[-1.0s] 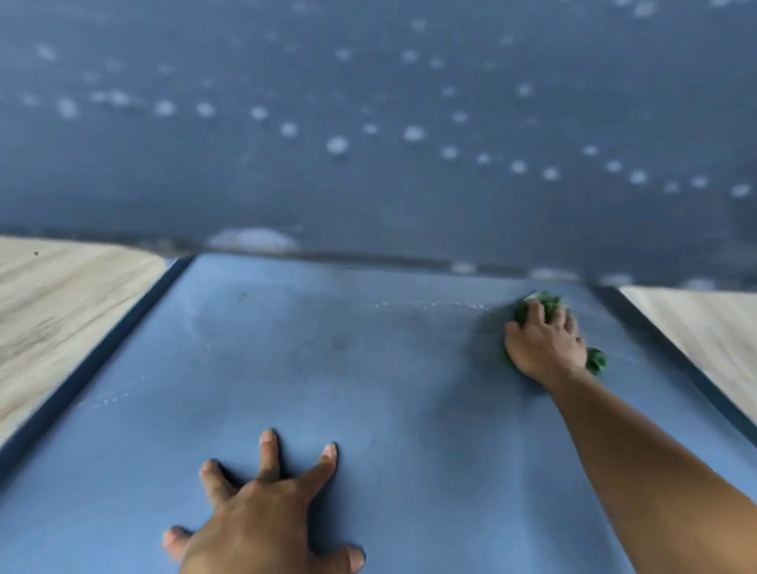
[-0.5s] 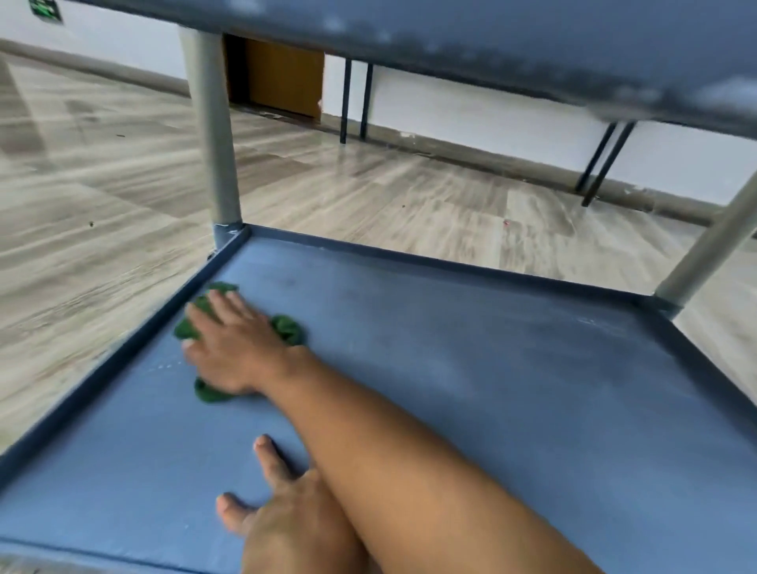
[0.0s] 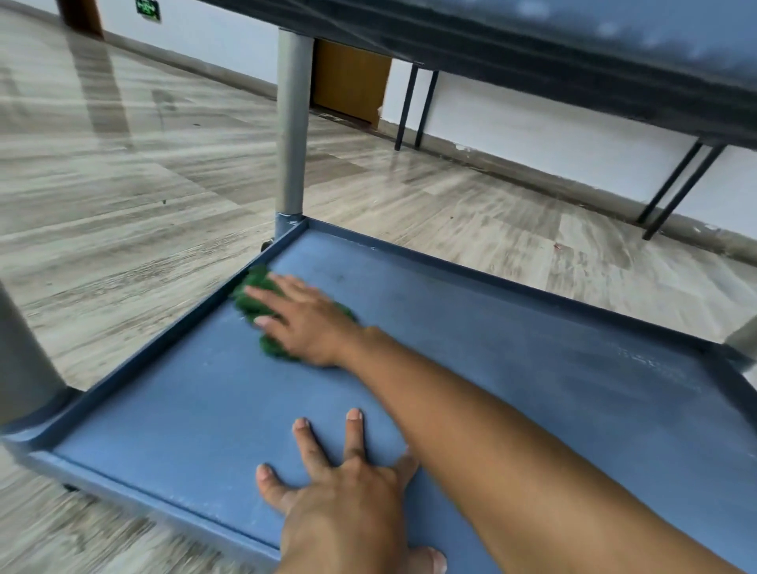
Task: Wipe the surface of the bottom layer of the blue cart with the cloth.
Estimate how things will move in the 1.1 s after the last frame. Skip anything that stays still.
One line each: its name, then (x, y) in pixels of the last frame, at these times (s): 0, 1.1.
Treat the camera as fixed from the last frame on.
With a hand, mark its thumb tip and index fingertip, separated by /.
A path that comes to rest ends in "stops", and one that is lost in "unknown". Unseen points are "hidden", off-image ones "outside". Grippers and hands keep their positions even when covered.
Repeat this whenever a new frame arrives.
green cloth: (274, 310) (723, 399)
right hand: (260, 318)/(251, 286) (722, 405)/(718, 381)

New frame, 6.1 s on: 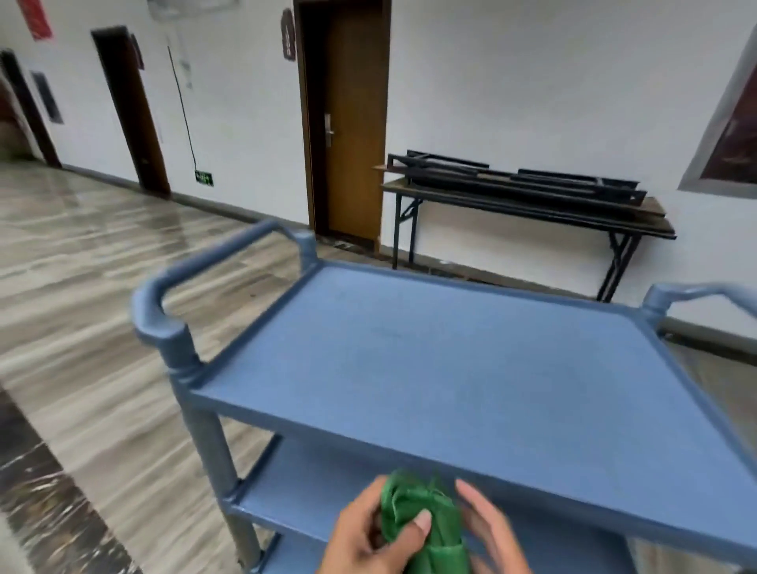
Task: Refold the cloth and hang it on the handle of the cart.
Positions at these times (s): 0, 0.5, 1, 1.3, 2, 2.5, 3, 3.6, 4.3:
green cloth: (423, 527) (571, 215) (418, 67) (244, 28) (207, 109) (207, 116) (209, 176) (196, 234) (227, 244)
left hand: (433, 529)/(428, 501) (572, 35)/(574, 52) outside outside outside (190, 58)/(181, 58) (171, 87)/(160, 89) (106, 213)/(99, 220) (205, 273)/(212, 243)

